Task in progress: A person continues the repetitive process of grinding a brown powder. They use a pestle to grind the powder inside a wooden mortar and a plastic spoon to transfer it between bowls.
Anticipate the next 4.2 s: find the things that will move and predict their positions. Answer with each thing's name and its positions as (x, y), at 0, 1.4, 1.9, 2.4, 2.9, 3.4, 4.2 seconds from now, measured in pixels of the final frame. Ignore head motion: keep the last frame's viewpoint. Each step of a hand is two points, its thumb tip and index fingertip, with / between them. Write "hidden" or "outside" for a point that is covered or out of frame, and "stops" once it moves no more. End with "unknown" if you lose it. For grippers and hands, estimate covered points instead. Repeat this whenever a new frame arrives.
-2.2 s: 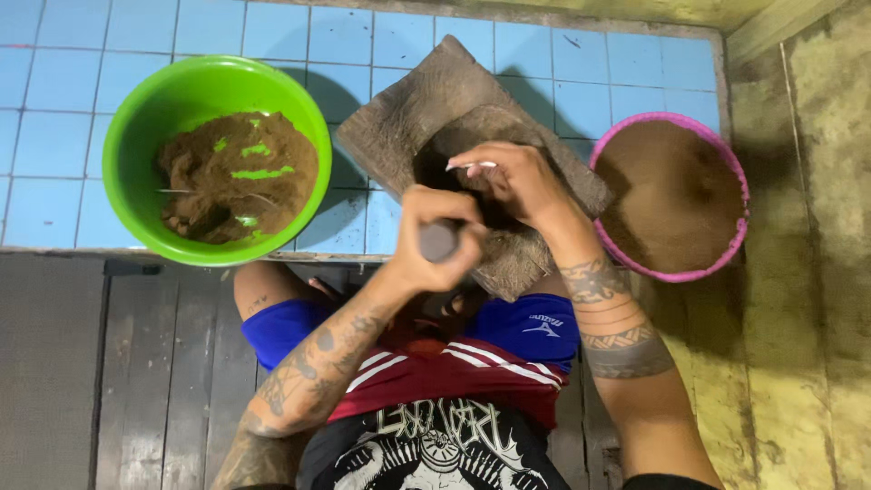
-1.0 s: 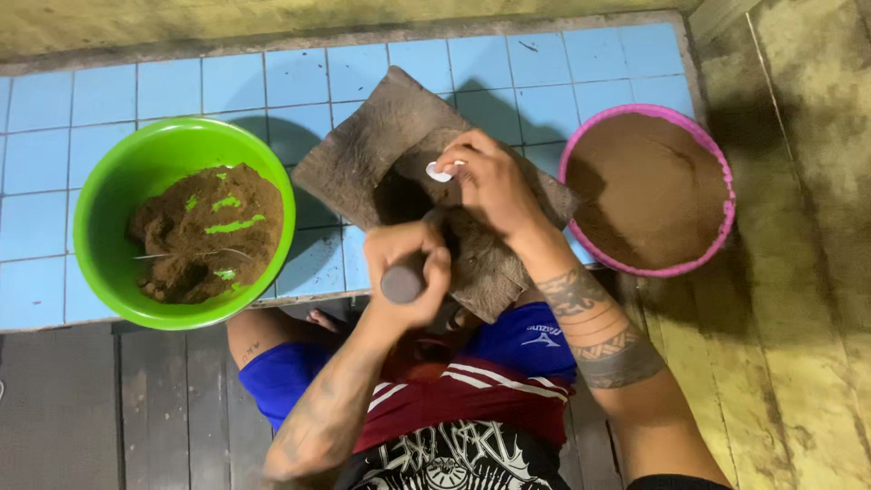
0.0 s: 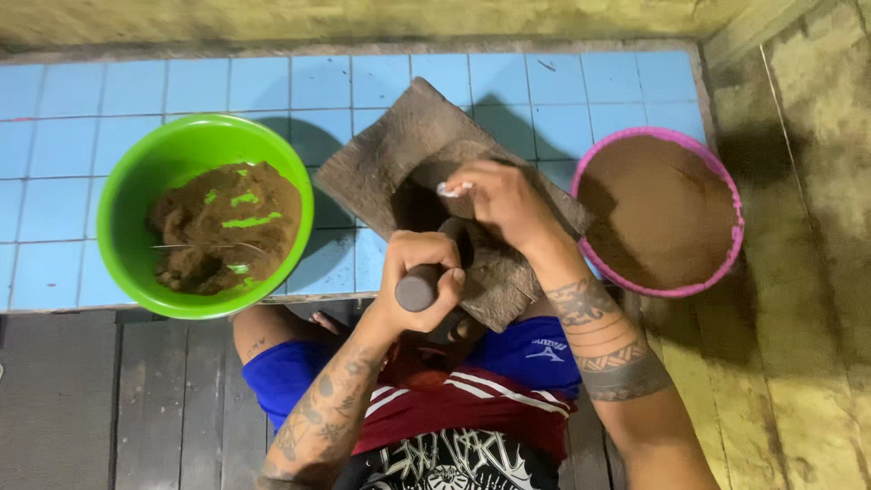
dark wooden pestle: (433, 263) (434, 261) (417, 301) (423, 274) (437, 249) (428, 275) (442, 286)
white plastic spoon: (455, 188) (462, 184) (448, 211) (455, 183) (461, 199) (454, 207) (451, 184)
left hand: (462, 269)/(445, 289) (468, 256)/(451, 275) (470, 337)/(433, 357) (453, 278)/(439, 296) (466, 256)/(448, 269) (465, 288)/(442, 307) (476, 308)/(455, 328)
right hand: (465, 191)/(447, 191) (468, 171)/(460, 186) (453, 208)/(444, 218) (464, 176)/(450, 182) (457, 192)/(460, 205) (440, 200)/(439, 209) (448, 176)/(447, 182)

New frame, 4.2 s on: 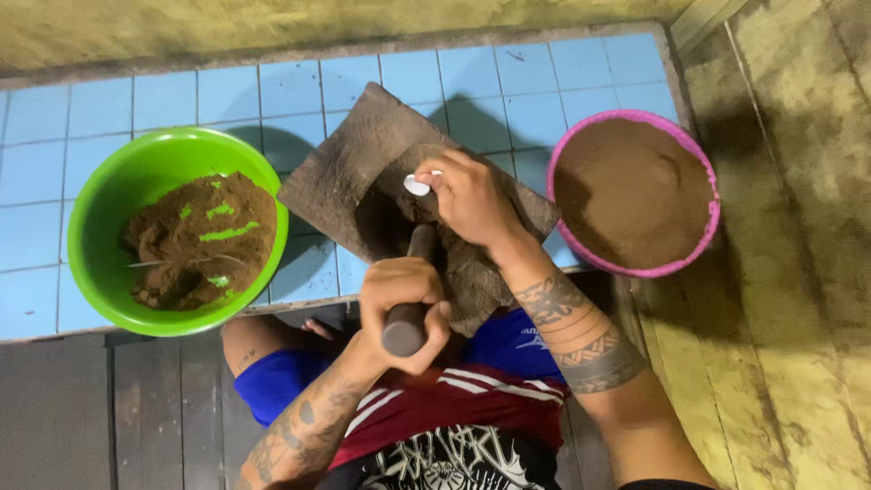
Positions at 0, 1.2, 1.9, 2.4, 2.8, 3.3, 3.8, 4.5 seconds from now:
dark wooden pestle: (414, 282) (406, 257) (394, 283) (409, 272) (404, 261) (387, 272) (410, 246) (416, 249)
white plastic spoon: (423, 180) (439, 200) (440, 193) (441, 178) (437, 200) (432, 188) (434, 190) (436, 194)
left hand: (449, 301)/(431, 323) (437, 257)/(425, 276) (436, 325)/(409, 354) (440, 283)/(422, 309) (443, 284)/(419, 302) (414, 277)/(405, 303) (439, 256)/(423, 280) (446, 270)/(428, 288)
right hand: (419, 172)/(419, 178) (422, 181)/(433, 193) (438, 172)/(434, 187) (441, 163)/(438, 169) (425, 177)/(432, 187) (433, 184)/(428, 178) (440, 179)/(431, 184) (430, 173)/(438, 183)

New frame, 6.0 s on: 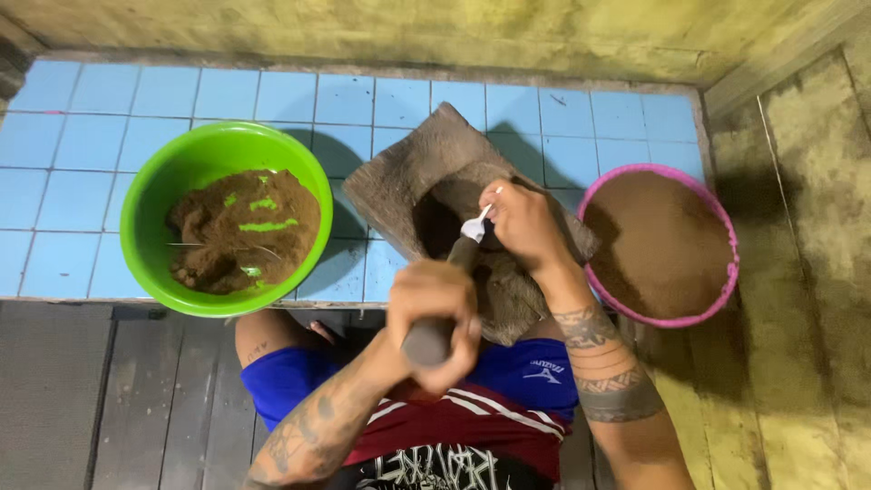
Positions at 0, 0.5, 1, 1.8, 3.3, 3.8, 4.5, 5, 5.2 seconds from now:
dark wooden pestle: (448, 289) (442, 283) (451, 265) (436, 260) (455, 264) (437, 285) (440, 289) (452, 261) (447, 269)
white plastic spoon: (482, 216) (470, 223) (477, 218) (480, 198) (467, 211) (472, 226) (462, 223) (472, 216) (469, 219)
left hand: (485, 323)/(459, 346) (470, 290)/(450, 314) (475, 279)/(453, 297) (460, 271)/(440, 288) (482, 278)/(465, 294) (463, 308)/(445, 340) (465, 304)/(444, 326) (476, 273)/(457, 287) (470, 283)/(448, 300)
right hand: (490, 196)/(485, 207) (473, 209)/(467, 218) (478, 206)/(474, 216) (486, 189)/(478, 191) (466, 198)/(468, 203) (463, 213)/(467, 224) (464, 208)/(457, 215) (467, 205)/(468, 215) (466, 206)/(467, 222)

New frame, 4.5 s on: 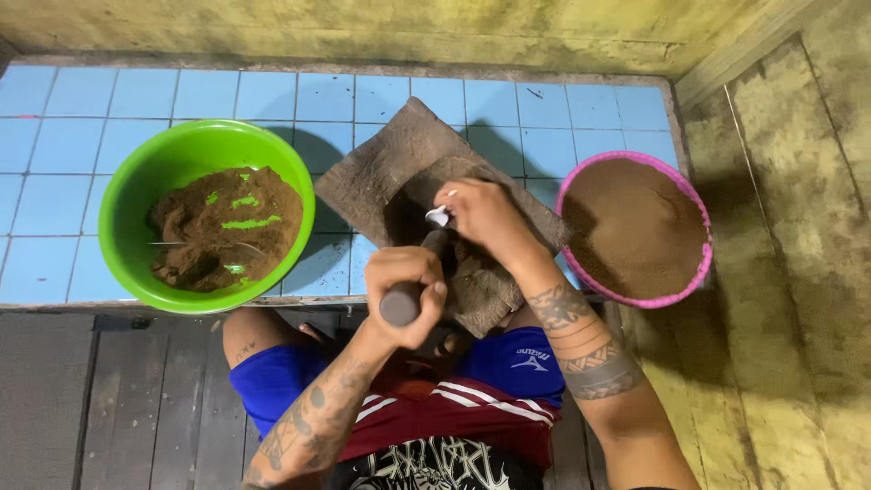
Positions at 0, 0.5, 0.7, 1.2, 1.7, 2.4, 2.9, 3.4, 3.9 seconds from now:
dark wooden pestle: (419, 268) (431, 242) (426, 251) (421, 278) (446, 249) (442, 242) (436, 252) (444, 223) (425, 273)
white plastic spoon: (442, 210) (452, 202) (449, 205) (438, 214) (455, 204) (452, 202) (465, 200) (457, 187) (444, 197)
left hand: (444, 281)/(425, 305) (455, 252)/(437, 268) (449, 262)/(430, 282) (452, 319)/(428, 338) (474, 281)/(457, 291) (470, 269)/(454, 286) (465, 272)/(448, 290) (471, 230)/(451, 250) (445, 299)/(424, 327)
right hand: (443, 194)/(437, 202) (446, 191)/(448, 202) (445, 192)/(447, 208) (434, 208)/(431, 227) (447, 184)/(454, 198) (448, 191)/(452, 201) (456, 182)/(460, 195) (451, 188)/(461, 202) (439, 202)/(445, 214)

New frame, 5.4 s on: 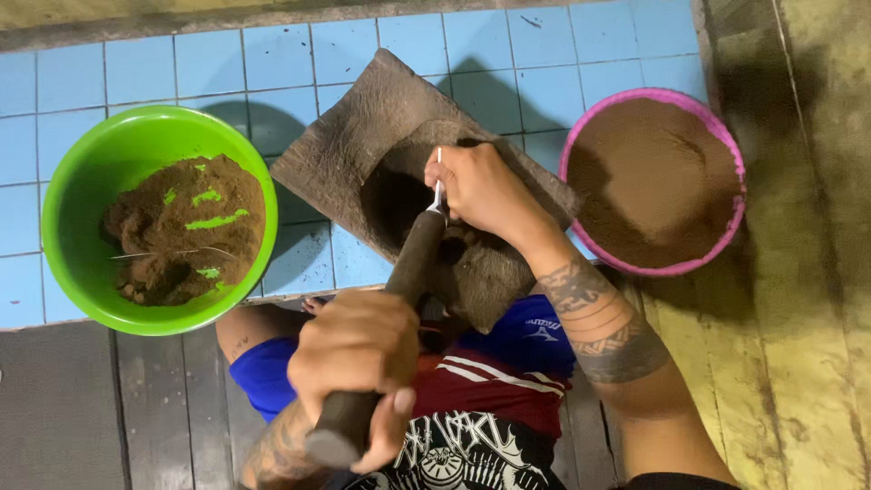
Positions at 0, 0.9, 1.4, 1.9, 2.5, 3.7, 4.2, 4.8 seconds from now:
dark wooden pestle: (396, 306) (375, 265) (357, 290) (348, 229) (347, 226) (362, 238) (354, 248) (368, 321)
white plastic spoon: (438, 185) (429, 198) (423, 171) (457, 220) (463, 206) (440, 197) stops
left hand: (415, 391)/(397, 403) (395, 280)/(381, 303) (378, 292)/(367, 314) (328, 202)/(343, 242) (335, 205)/(349, 240) (336, 191)/(347, 229) (330, 209)/(340, 241) (403, 312)/(383, 346)
right hand: (431, 168)/(432, 187) (439, 192)/(445, 198) (449, 148)/(434, 160) (482, 202)/(473, 213) (491, 192)/(473, 205) (440, 179)/(443, 180) (431, 189)/(438, 189) (434, 187)/(443, 189)

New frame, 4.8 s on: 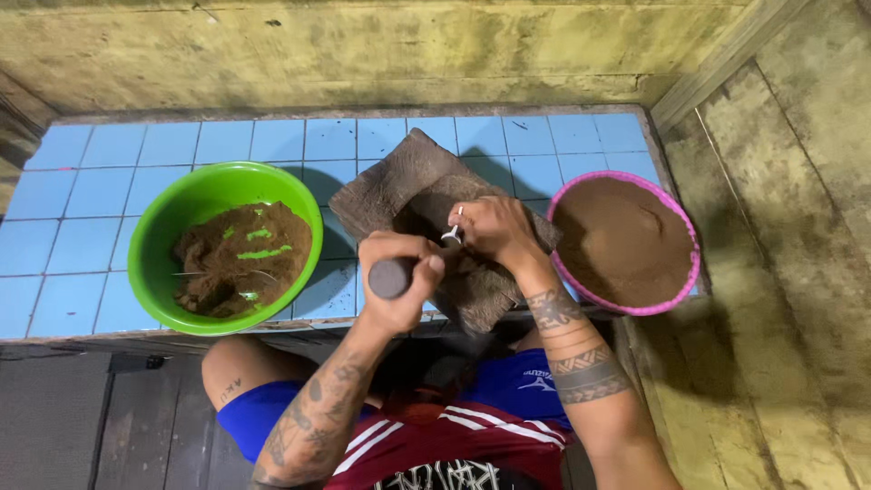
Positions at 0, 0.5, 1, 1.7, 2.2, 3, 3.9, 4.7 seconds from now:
dark wooden pestle: (414, 263) (416, 263) (418, 276) (407, 214) (407, 245) (405, 236) (448, 247) (426, 270)
white plastic spoon: (455, 229) (463, 215) (471, 233) (460, 220) (458, 223) (463, 217) (461, 212) (458, 225)
left hand: (439, 255)/(421, 286) (441, 247)/(432, 270) (443, 254)/(428, 277) (425, 190)/(416, 217) (440, 248)/(427, 263) (425, 230)/(414, 242) (463, 244)/(454, 255) (447, 268)/(437, 286)
right hand: (452, 218)/(457, 224) (467, 197)/(463, 203) (474, 222)/(478, 226) (467, 210)/(459, 206) (468, 210)/(460, 215) (472, 209)/(463, 209) (465, 197)/(456, 205) (445, 220)/(456, 223)

